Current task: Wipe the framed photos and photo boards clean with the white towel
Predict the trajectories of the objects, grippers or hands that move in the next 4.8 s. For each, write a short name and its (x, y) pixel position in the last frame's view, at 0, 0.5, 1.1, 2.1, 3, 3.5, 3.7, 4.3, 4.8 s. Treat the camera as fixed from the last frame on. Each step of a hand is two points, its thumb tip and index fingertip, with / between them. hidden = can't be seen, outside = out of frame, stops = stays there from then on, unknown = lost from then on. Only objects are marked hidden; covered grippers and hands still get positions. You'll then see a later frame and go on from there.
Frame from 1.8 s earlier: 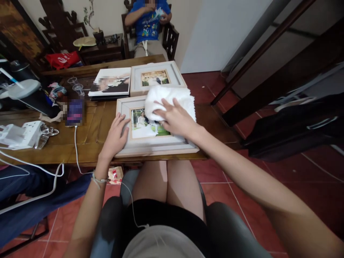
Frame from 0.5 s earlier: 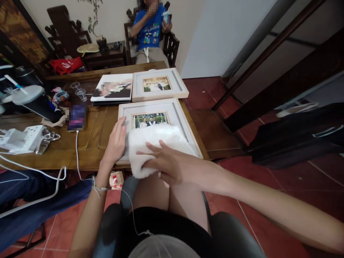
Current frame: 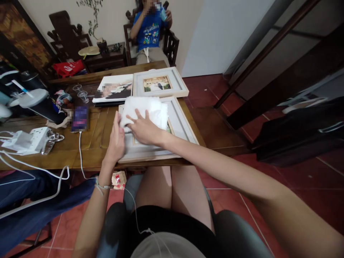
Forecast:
white towel: (144, 115) (202, 130) (143, 104) (175, 99) (158, 107) (156, 128) (156, 138) (164, 139) (167, 113)
left hand: (120, 128)/(118, 111) (130, 133)/(131, 120) (125, 136)/(138, 127) (125, 136)/(134, 123) (130, 131)/(135, 122) (130, 129)/(134, 121) (127, 127)/(129, 116) (130, 126)/(132, 120) (131, 130)/(137, 120)
right hand: (135, 132)/(127, 129) (192, 150)/(178, 149) (140, 114)/(131, 116) (172, 117)/(157, 112) (156, 126)/(140, 122) unknown

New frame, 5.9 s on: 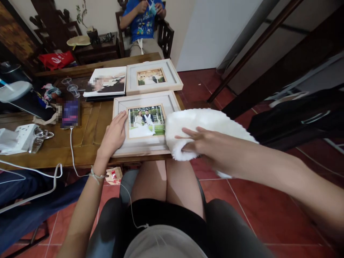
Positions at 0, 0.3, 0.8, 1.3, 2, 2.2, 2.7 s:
white towel: (207, 136) (175, 95) (164, 143) (145, 105) (180, 108) (160, 123) (166, 146)
framed wedding photo with green garden background: (148, 121) (149, 121) (148, 121) (149, 123) (149, 121) (150, 123) (146, 130)
left hand: (124, 125)/(130, 114) (127, 124)/(131, 115) (126, 124)/(130, 115) (122, 118)/(119, 103) (125, 123)/(128, 113) (121, 123)/(120, 110) (120, 137)/(121, 137)
right hand: (202, 151)/(180, 154) (170, 115)/(155, 111) (161, 163)/(144, 162) (143, 122)/(128, 120) (174, 126)/(159, 124) (159, 141)/(143, 142) (169, 164)/(166, 177)

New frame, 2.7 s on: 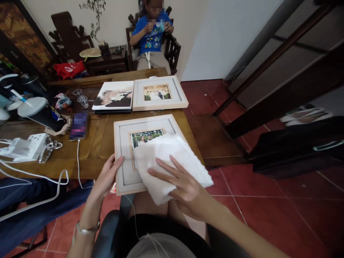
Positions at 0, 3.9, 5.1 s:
white towel: (169, 165) (201, 168) (242, 154)
framed wedding photo with green garden background: (150, 149) (155, 90) (157, 91)
framed wedding photo with golden background: (157, 92) (123, 150) (141, 140)
left hand: (125, 156)/(125, 153) (104, 189)/(102, 183) (124, 171)/(117, 175)
right hand: (171, 187)/(168, 201) (176, 97)/(179, 93) (261, 164)/(256, 142)

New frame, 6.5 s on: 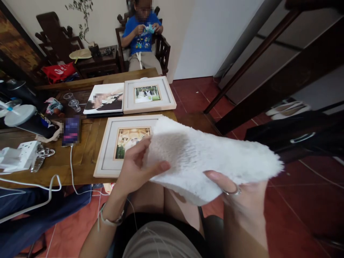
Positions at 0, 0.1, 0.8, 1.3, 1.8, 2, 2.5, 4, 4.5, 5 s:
white towel: (204, 159) (204, 159) (181, 145) (172, 140) (128, 121) (140, 119) (166, 111) (170, 159) (177, 153) (135, 117)
framed wedding photo with golden background: (134, 143) (134, 143) (134, 143) (135, 145) (139, 145) stops
left hand: (173, 163)/(164, 151) (170, 156)/(159, 150) (139, 142)/(135, 134) (112, 152)/(112, 140) (111, 157)/(123, 147) (110, 159)/(123, 149) (112, 157)/(123, 147) (119, 149)/(122, 139) (114, 150)/(122, 140) (113, 151)/(122, 141)

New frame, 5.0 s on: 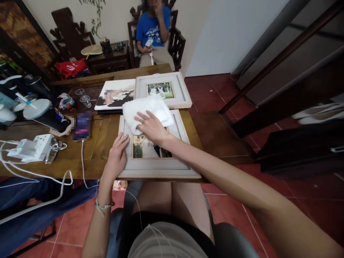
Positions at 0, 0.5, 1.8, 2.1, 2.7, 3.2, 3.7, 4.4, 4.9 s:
white towel: (147, 113) (196, 143) (151, 144) (146, 132) (177, 157) (210, 158) (165, 109) (194, 135) (183, 117)
left hand: (124, 148)/(133, 138) (125, 148)/(134, 137) (123, 146)/(123, 130) (123, 144)/(124, 130) (126, 148)/(137, 138) (131, 142)/(134, 131) stops
right hand: (143, 126)/(138, 128) (193, 164)/(181, 166) (136, 159)/(133, 157) (131, 149)/(129, 148) (158, 180)/(156, 179) (201, 179)/(185, 178) (159, 128)/(147, 126) (193, 152)/(178, 152) (176, 133)/(164, 127)

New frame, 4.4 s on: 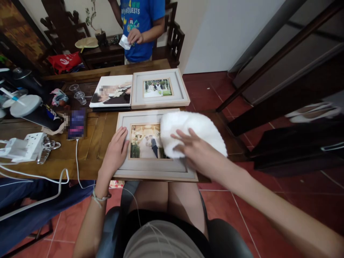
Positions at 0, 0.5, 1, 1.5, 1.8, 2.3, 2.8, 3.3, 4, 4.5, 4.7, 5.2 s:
white towel: (191, 135) (180, 116) (182, 169) (171, 122) (175, 181) (169, 108) (168, 166) (159, 126) (144, 118) (194, 156) (182, 158) (210, 148)
left hand: (129, 141)/(131, 130) (129, 142)/(130, 130) (129, 141)/(131, 131) (128, 141)/(130, 131) (128, 141)/(130, 131) (128, 141)/(130, 131) (127, 142)/(130, 131) (126, 141)/(130, 131) (124, 140)/(118, 122) (126, 140)/(128, 129) (123, 140)/(128, 129) (122, 141)/(130, 131)
right hand: (190, 151)/(174, 151) (173, 132)/(161, 126) (176, 196)/(159, 192) (168, 139)/(155, 135) (170, 207)/(155, 207) (166, 122)/(153, 124) (168, 193)/(149, 193) (154, 143)/(141, 143) (133, 135)/(128, 134) (169, 175)/(164, 178) (159, 177)/(155, 178) (195, 168)/(186, 173)

